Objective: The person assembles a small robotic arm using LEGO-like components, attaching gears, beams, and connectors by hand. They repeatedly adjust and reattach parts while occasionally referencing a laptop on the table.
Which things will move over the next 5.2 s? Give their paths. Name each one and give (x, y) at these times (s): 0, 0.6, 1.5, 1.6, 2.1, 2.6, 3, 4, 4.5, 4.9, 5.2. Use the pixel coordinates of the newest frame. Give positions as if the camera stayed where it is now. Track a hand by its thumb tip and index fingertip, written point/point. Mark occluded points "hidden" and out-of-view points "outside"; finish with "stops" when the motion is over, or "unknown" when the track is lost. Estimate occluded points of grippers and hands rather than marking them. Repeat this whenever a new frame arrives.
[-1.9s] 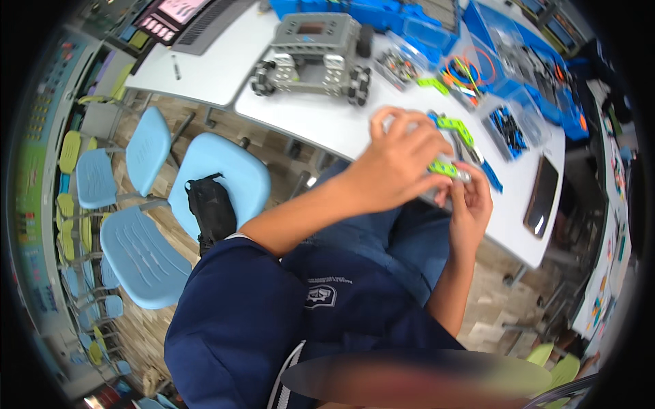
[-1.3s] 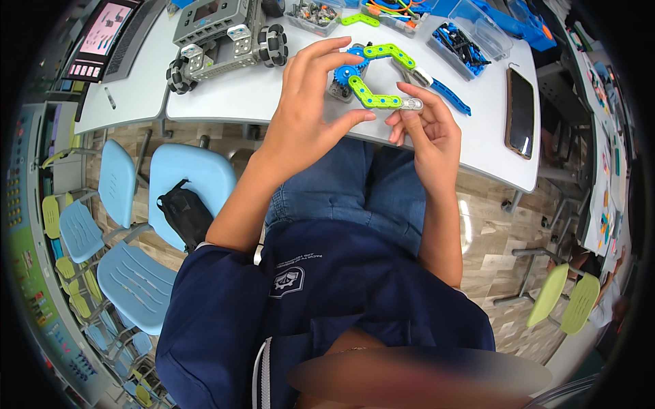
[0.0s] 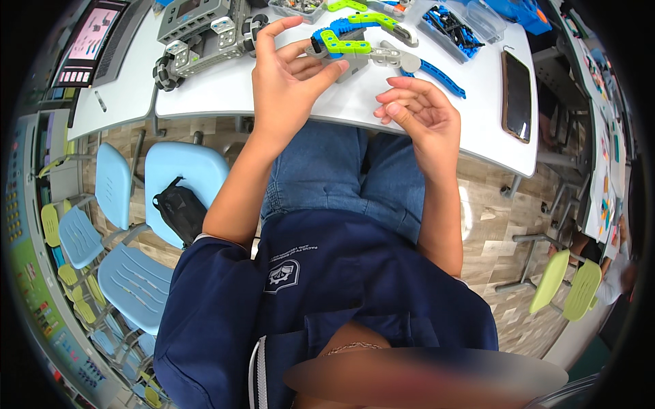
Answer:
grey motor block with pin plate: (343, 59) (337, 62) (355, 61) (355, 59) (366, 64) (371, 70) stops
green claw arm with blue gear: (343, 46) (366, 76) (387, 61) (387, 60) (403, 58) (408, 62) (409, 61) (413, 67) stops
green claw arm with blue gear: (377, 18) (385, 29) (382, 15) (378, 14) (381, 9) (384, 11) (385, 12) (390, 15) stops
small light grey connector: (403, 36) (414, 57) (409, 27) (408, 24) (405, 10) (408, 10) (408, 12) (409, 15) (407, 14) (412, 10) (414, 12)
left hand: (345, 67)/(301, 23) (350, 76)/(318, 30) (407, 28)/(399, 14) (403, 23)/(397, 11) (407, 19)/(396, 7) (407, 18)/(399, 8) (410, 20)/(400, 9) (403, 21)/(401, 14) (404, 23)/(405, 14) stops
right hand: (388, 104)/(389, 82) (428, 70)/(434, 59) (418, 31)/(404, 8) (414, 29)/(402, 8) (413, 12)/(405, 2) (419, 11)/(407, 0) (422, 17)/(406, 1) (423, 26)/(407, 2) (429, 21)/(406, 2) (422, 14)/outside (421, 15)/(413, 4)

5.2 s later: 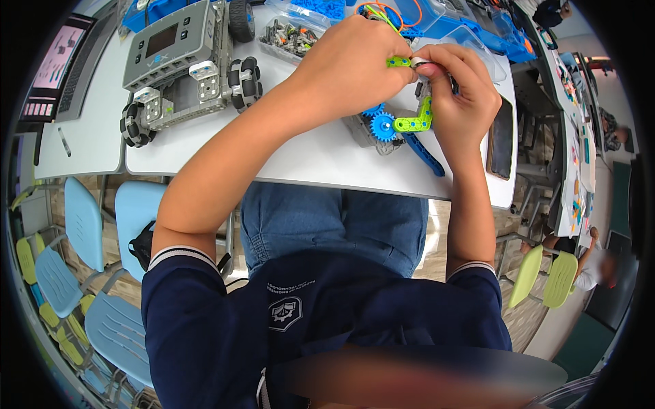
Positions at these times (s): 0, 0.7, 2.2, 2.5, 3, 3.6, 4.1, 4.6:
grey motor block with pin plate: (374, 133) (369, 125) (399, 96) (396, 95) (399, 98) (397, 100) stops
green claw arm with blue gear: (418, 123) (405, 121) (367, 84) (360, 81) (364, 87) stops
green claw arm with blue gear: (398, 62) (391, 56) (380, 48) (380, 47) (379, 51) (377, 51) hidden hidden
small light grey connector: (420, 62) (442, 50) (397, 45) (396, 46) (395, 48) stops
left hand: (414, 76)/(410, 58) (418, 78)/(408, 55) (379, 38)/(389, 24) (374, 35)/(381, 24) (378, 36)/(381, 26) (375, 38)/(378, 30) stops
right hand: (426, 65)/(422, 54) (449, 51)/(440, 37) (402, 44)/(406, 41) (402, 46)/(406, 41) (401, 46)/(405, 44) (400, 48)/(403, 48) stops

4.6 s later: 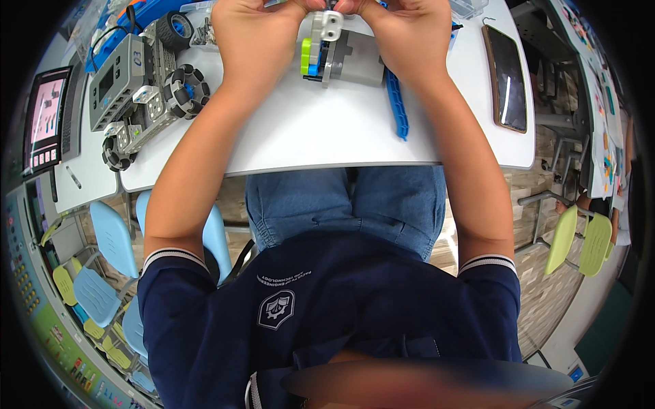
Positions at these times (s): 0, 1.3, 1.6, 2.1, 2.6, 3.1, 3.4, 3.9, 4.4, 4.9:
grey motor block with pin plate: (354, 58) (353, 42) (357, 42) outside outside outside outside outside outside outside
green claw arm with blue gear: (309, 54) (322, 33) (330, 31) outside outside outside outside outside outside outside
small light grey connector: (332, 4) hidden hidden hidden outside outside outside outside outside outside
left hand: (308, 0)/outside (282, 72)/(278, 38) (312, 83)/(301, 53) (382, 12)/outside outside outside outside outside outside outside
right hand: outside/(345, 0) (356, 69)/outside (357, 70)/(357, 7) outside outside outside outside outside outside outside

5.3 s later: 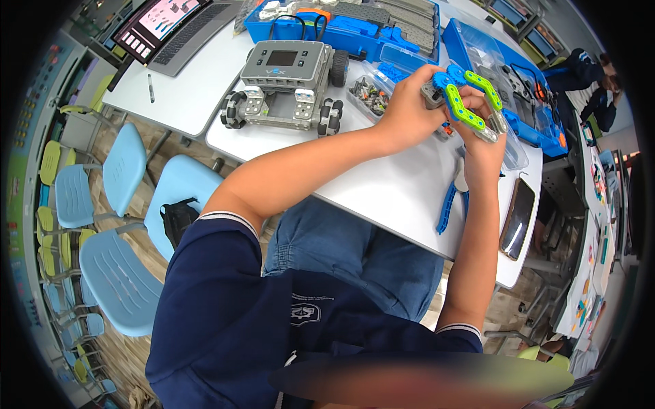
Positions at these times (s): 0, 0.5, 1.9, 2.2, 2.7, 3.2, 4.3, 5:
grey motor block with pin plate: (436, 93) (433, 91) (436, 96) (426, 93) (432, 80) (448, 97) (435, 79) (446, 89)
green claw arm with blue gear: (461, 112) (458, 109) (446, 123) (442, 116) (449, 109) (481, 119) (476, 111) (472, 117)
green claw arm with blue gear: (485, 85) (484, 83) (507, 98) (474, 96) (496, 96) (532, 127) (487, 107) (482, 111)
small light grey connector: (497, 122) (497, 120) (508, 137) hidden hidden hidden (496, 140) (499, 147)
left hand: (453, 109)/(447, 75) (451, 105)/(446, 72) (445, 113)/(446, 85) (448, 111)/(449, 83) (444, 104)/(432, 65) (458, 119)/(454, 79) (459, 101)/(450, 75) (465, 108)/(452, 73)
right hand: (445, 116)/(457, 103) (452, 117)/(463, 95) (514, 109)/(508, 89) (486, 118)/(480, 103) (465, 129)/(464, 104) (457, 133)/(485, 115) (503, 101)/(475, 108) (495, 102)/(478, 121)

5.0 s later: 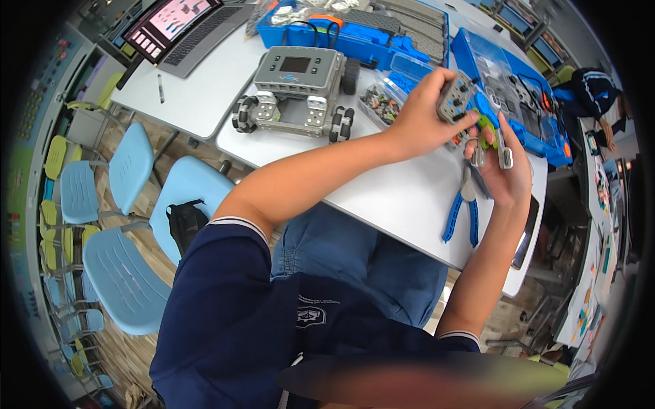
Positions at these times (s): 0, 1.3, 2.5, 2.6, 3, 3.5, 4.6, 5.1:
grey motor block with pin plate: (455, 99) (454, 109) (453, 116) (453, 116) (454, 121) (451, 115) (449, 116) (451, 111)
green claw arm with blue gear: (480, 128) (484, 123) (484, 124) (484, 125) (485, 129) (479, 119) (477, 119) (475, 115)
green claw arm with blue gear: (490, 122) (492, 119) (492, 112) stops
left hand: (473, 119)/(461, 84) (471, 128)/(461, 88) (454, 118)/(466, 88) (450, 119)/(466, 89) (446, 122)/(468, 95) (445, 112)/(459, 82) (450, 119)/(454, 80) (455, 119)/(451, 73)
right hand: (503, 113)/(485, 131) (497, 109)/(483, 139) (483, 116)/(480, 146) (484, 118)/(479, 146) (485, 121)/(475, 139) (480, 116)/(467, 127) (479, 120)/(468, 122) (479, 116)/(467, 128)

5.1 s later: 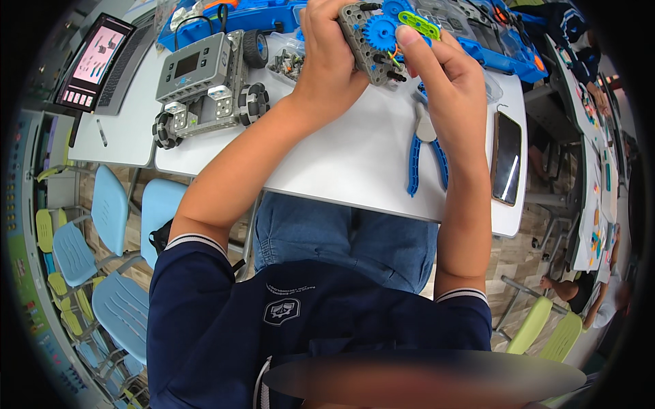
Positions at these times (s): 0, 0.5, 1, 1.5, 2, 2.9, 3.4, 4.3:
grey motor block with pin plate: (370, 45) (376, 49) (391, 69) (356, 33) (351, 28) (352, 33) (352, 34) (344, 38)
green claw arm with blue gear: (395, 39) (394, 37) (425, 50) (357, 8) (348, 7) (355, 7) (351, 7) (347, 14)
green claw arm with blue gear: (419, 25) (419, 24) (469, 17) (484, 28) (466, 31) (383, 41) (379, 42) (373, 45)
left hand: (383, 53)/(350, 3) (395, 65)/(361, 4) (389, 91)/(407, 37) (378, 40)/outside (372, 39)/outside (380, 36)/outside (375, 36)/outside (374, 33)/outside
right hand: (395, 38)/(394, 58) (397, 40)/(399, 58) (441, 42)/(442, 32) (502, 36)/(478, 18) (475, 36)/(456, 22) (399, 58)/(384, 38) unknown

